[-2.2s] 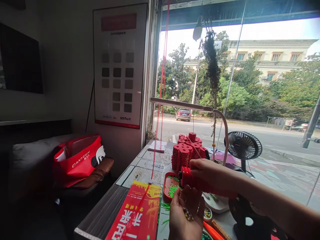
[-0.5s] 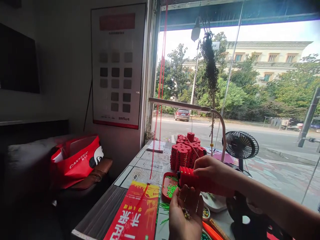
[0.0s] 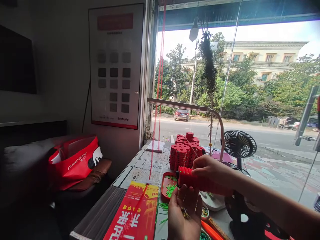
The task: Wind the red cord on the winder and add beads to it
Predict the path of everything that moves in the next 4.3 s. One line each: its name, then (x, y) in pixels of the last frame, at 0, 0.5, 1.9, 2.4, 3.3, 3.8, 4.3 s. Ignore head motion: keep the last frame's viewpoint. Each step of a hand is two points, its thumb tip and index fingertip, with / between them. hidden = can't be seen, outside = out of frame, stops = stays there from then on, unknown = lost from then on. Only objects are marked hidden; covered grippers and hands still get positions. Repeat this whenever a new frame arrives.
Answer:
left hand: (179, 188)/(183, 187) (179, 187)/(183, 186) (182, 187)/(186, 186) (182, 187)/(187, 186) (183, 187)/(187, 187) (182, 188)/(186, 186) (185, 189)/(190, 186)
right hand: (189, 171)/(198, 176) (190, 171)/(197, 175) (196, 188)/(202, 191) (194, 173)/(202, 177) (196, 173)/(200, 178) (198, 183)/(201, 191) unknown

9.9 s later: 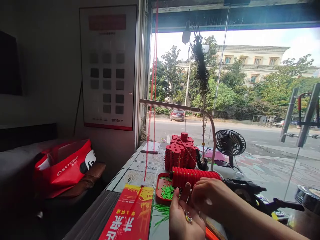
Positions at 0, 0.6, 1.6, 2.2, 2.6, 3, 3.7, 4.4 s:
left hand: (180, 188)/(185, 185) (181, 187)/(187, 185) (181, 186)/(187, 184) (182, 187)/(187, 185) (182, 187)/(189, 185) (183, 187)/(188, 186) (182, 187)/(188, 184) (184, 186)/(191, 184)
right hand: (199, 198)/(197, 207) (202, 173)/(202, 176) (199, 174)/(198, 176) (195, 206)/(202, 216) (193, 210)/(187, 215) (196, 208)/(194, 215) (199, 203)/(197, 213) (206, 170)/(204, 174)

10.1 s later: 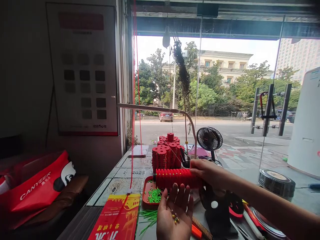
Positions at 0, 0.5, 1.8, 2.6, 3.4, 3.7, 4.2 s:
right hand: (187, 170)/(193, 175) (188, 169)/(195, 174) (189, 169)/(198, 175) (191, 169)/(197, 174) (182, 216)/(181, 222) (183, 212)/(181, 220) (188, 213)/(190, 224)

